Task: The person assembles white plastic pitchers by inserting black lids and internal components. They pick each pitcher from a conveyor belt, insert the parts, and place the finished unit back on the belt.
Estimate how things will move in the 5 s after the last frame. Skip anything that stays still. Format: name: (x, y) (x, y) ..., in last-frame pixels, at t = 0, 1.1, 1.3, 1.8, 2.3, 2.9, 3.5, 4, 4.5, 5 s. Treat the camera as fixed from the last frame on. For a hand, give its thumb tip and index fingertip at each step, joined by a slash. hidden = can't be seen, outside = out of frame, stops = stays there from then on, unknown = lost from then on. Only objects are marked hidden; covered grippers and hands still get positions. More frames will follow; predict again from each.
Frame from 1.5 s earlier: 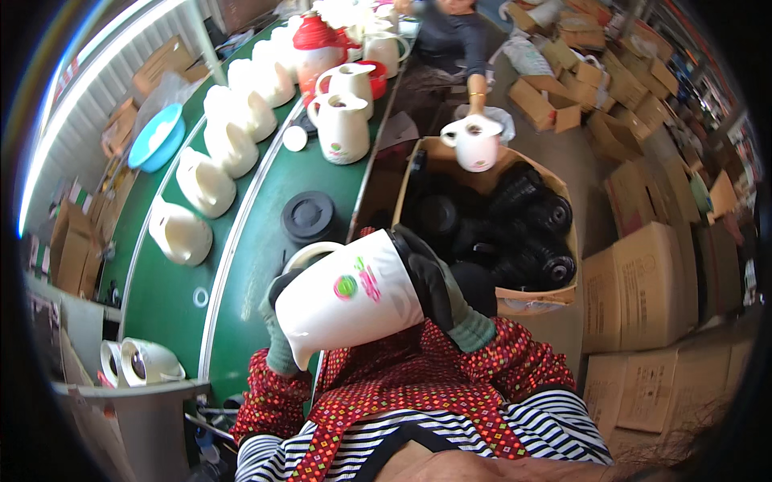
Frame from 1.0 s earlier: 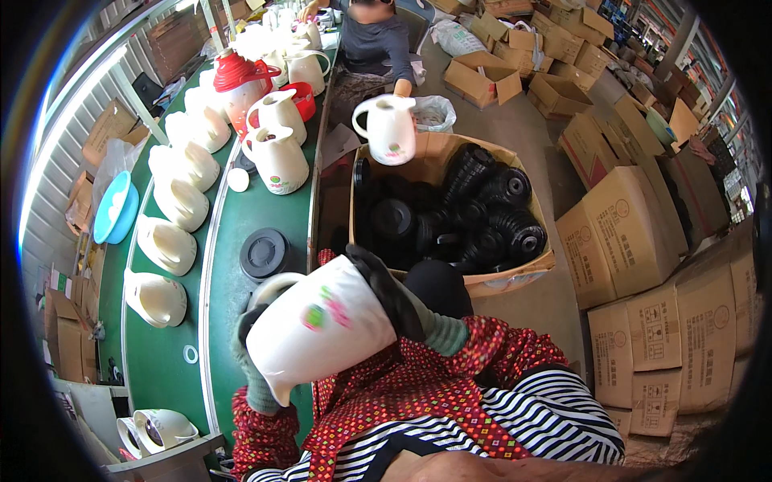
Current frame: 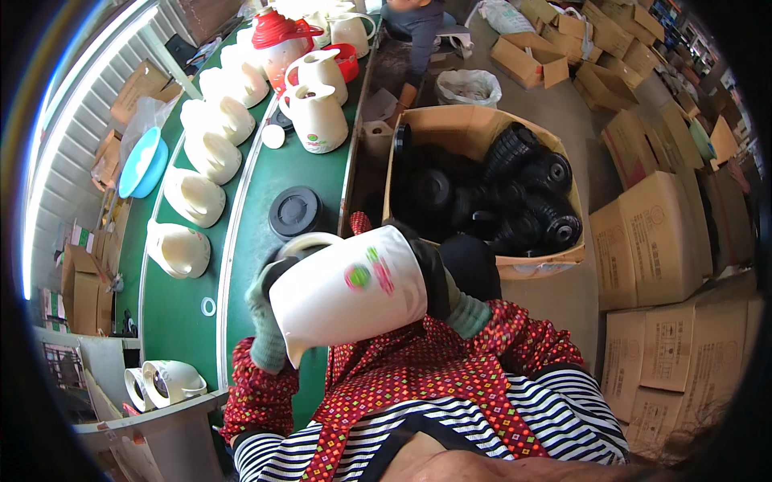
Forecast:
white pitcher with flower logo: (350, 292) (334, 302) (339, 309) (366, 307) (357, 308) (422, 289) (393, 279) (420, 278) stops
metal socket wrench with rod handle: hidden hidden hidden (276, 298) (276, 298) (276, 298) (305, 271) (405, 225) (414, 250) (398, 244)
round black plastic lid: (417, 265) hidden hidden hidden hidden (442, 235) (389, 248) (428, 254) (421, 271) (421, 271)
left hand: (291, 282)/(292, 264) (305, 292)/(293, 263) (327, 302)/(315, 241) (353, 348)/(368, 305) (359, 345)/(357, 295) (326, 328)/(279, 289) (291, 302)/(285, 276) (404, 207)/(410, 179) (392, 236)/(393, 201) (382, 220)/(396, 208)
right hand: (398, 267)/(386, 228) (387, 304)/(384, 249) (385, 338)/(341, 282) (401, 363)/(375, 306) (396, 343)/(377, 284) (448, 237)/(457, 232) (407, 252)/(389, 237) (401, 226)/(393, 217) (425, 241)/(414, 227) (409, 257)/(416, 224)

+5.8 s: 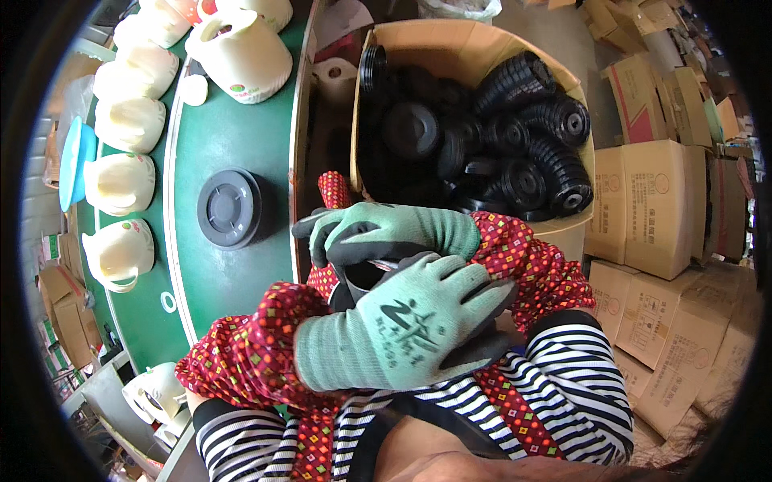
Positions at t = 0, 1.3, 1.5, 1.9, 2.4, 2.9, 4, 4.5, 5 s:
white pitcher with flower logo: hidden (381, 347) (368, 329) (193, 340) (115, 290) (112, 271) stops
white pitcher with flower logo: (164, 388) (164, 388) (164, 388) (164, 388) (164, 388) (159, 383) (319, 333) (246, 351) (252, 353)
metal socket wrench with rod handle: (365, 276) (257, 268) (250, 281) stops
round black plastic lid: hidden (387, 296) (366, 273) hidden hidden hidden hidden hidden hidden
round black plastic lid: (228, 208) (228, 208) (228, 208) (228, 208) (228, 208) (228, 208) (228, 208) (224, 205) (233, 254)
left hand: (483, 357)/(507, 284) (248, 300)/(252, 302) (257, 316)/(222, 294) (218, 392)/(214, 366) (117, 284)/(122, 283) (173, 368)/(156, 386) (271, 334)/(248, 291) (236, 357)/(225, 322) (245, 363)/(232, 330)
right hand: (344, 276)/(313, 260) (413, 335)/(404, 288) (398, 288)/(405, 261) (251, 262)/(241, 264) (304, 288)/(298, 281) (296, 295)/(293, 290) (383, 306)/(354, 277) (233, 251)/(214, 190) (238, 292)/(202, 225)

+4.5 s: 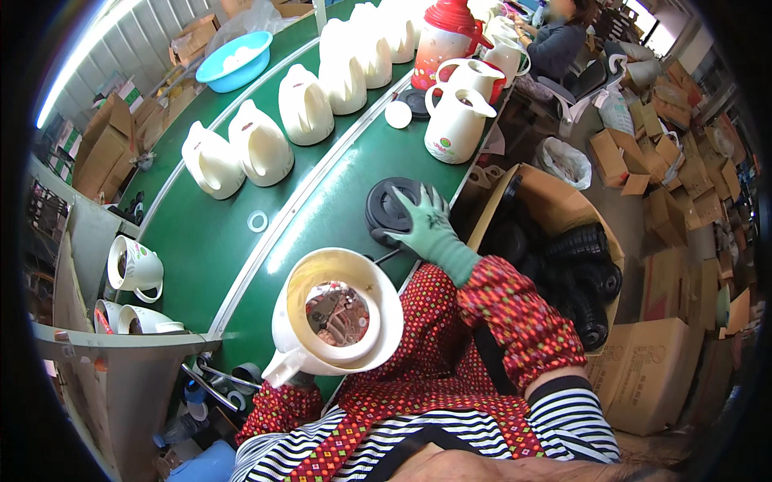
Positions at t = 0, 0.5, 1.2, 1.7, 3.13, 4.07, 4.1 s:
white pitcher with flower logo: (337, 316) (348, 318) (449, 338) (465, 338) (459, 339) (471, 344) (471, 345)
round black plastic lid: (393, 205) (404, 236) (505, 315) (526, 327) (514, 347) hidden hidden
left hand: (321, 314)/(323, 283) (330, 323)/(332, 292) (382, 304)/(384, 289) (401, 301)/(407, 276) (415, 287)/(415, 267) (440, 394)/(475, 347) (440, 394)/(475, 349)
right hand: (380, 238)/(395, 189) (393, 262)/(401, 201) (511, 298)/(480, 282) (534, 314)/(513, 278) (507, 331)/(505, 300) (454, 401)/(469, 352) (454, 401)/(468, 353)

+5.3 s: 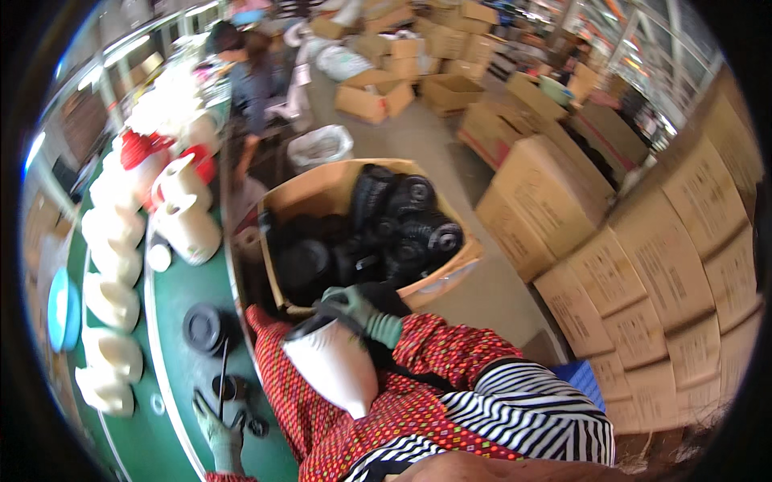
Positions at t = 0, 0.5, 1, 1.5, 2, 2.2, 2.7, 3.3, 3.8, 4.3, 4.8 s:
white pitcher with flower logo: (332, 364) (321, 363) (334, 352) (334, 352) (334, 352) (334, 352) (334, 352) (307, 353) (173, 402) (126, 409) (126, 409)
metal socket wrench with rod handle: (228, 387) (229, 394) (267, 278) (291, 292) (296, 305) (293, 306) (286, 309) (234, 399) (225, 399) stops
round black plastic lid: (310, 325) (302, 329) (292, 306) (292, 306) (292, 306) (292, 306) (292, 306) (286, 310) hidden hidden hidden
left hand: (238, 410)/(199, 385) (215, 430)/(207, 412) (257, 331)/(252, 297) (380, 275)/(374, 267) (398, 292)/(377, 269) (316, 307)/(305, 265) (271, 297)/(276, 291) (238, 416)/(223, 413) (193, 445)/(193, 432) (134, 426)/(137, 439) unknown
right hand: (323, 303)/(325, 305) (315, 325)/(312, 321) (273, 283)/(258, 269) (283, 307)/(282, 318) (289, 314)/(278, 318) (307, 306)/(295, 298) (304, 320)/(293, 282) (314, 315)/(314, 299) (223, 322)/(220, 332) (259, 329)/(255, 335) (285, 323)/(282, 332)

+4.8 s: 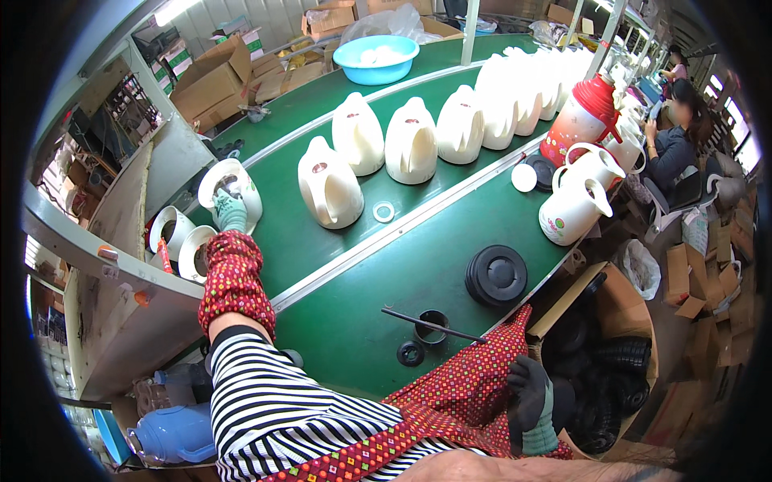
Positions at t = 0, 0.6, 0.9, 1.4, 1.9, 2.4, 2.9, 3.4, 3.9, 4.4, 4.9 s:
white pitcher with flower logo: (230, 194) (370, 268) (505, 367) (497, 371) (488, 376) (480, 379) (515, 393) (516, 413) (507, 415) (522, 391) (497, 401)
round black plastic lid: (498, 274) (498, 274) (498, 274) (498, 274) (499, 273) (526, 368) (555, 390) (540, 410) (523, 418) (576, 417) (561, 436)
left hand: (236, 191)/(219, 188) (347, 321)/(345, 309) (415, 341)/(421, 301) unknown
right hand: (535, 364)/(519, 358) (467, 312)/(480, 268) (543, 370)/(529, 347) (506, 332)/(507, 301) (485, 293)/(510, 253) (509, 406)/(539, 342) (563, 384)/(549, 356) (557, 378)/(535, 356) (534, 386)/(519, 370) (569, 432)/(598, 390) (518, 477)/(568, 417)

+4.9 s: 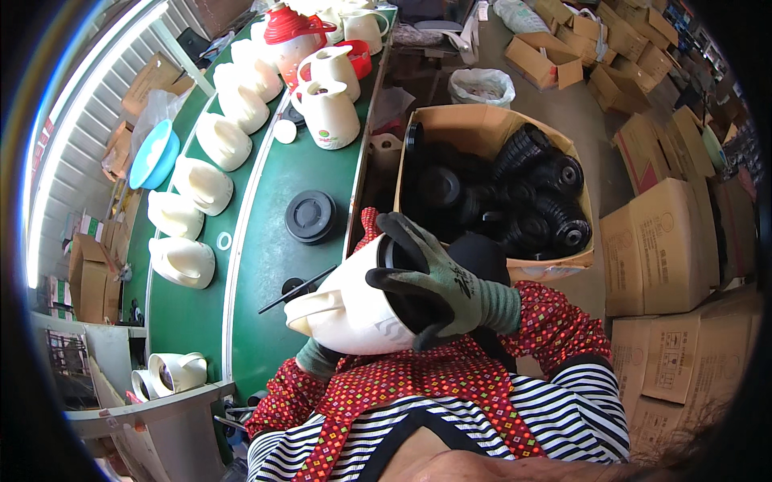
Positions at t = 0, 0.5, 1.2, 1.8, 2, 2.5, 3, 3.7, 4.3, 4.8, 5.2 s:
white pitcher with flower logo: (356, 301) (359, 282) (382, 272) (366, 270) (354, 274) (316, 314) (303, 336) (197, 337) (154, 297) (154, 246) hidden
round black plastic lid: (408, 284) (413, 258) (419, 262) (425, 267) (427, 268) (326, 320) (301, 347) hidden hidden hidden hidden
left hand: (336, 295)/(353, 279) (318, 263)/(304, 252) (375, 322)/(388, 268) (344, 307)/(331, 274) (302, 303)/(315, 280) (288, 309)/(315, 279) (283, 310)/(306, 288) (196, 352)/(160, 329) (143, 310)/(140, 289) (187, 285)/(166, 259) (298, 320)/(271, 277)
right hand: (409, 351)/(373, 268) (422, 279)/(420, 229) (406, 323)/(396, 277) (466, 238)/(446, 191) (414, 329)/(425, 220) (366, 369)/(335, 258) (364, 382)/(304, 365) (299, 303)/(289, 257) (388, 234)/(381, 218) (391, 165)/(394, 156) (384, 165)/(389, 155)

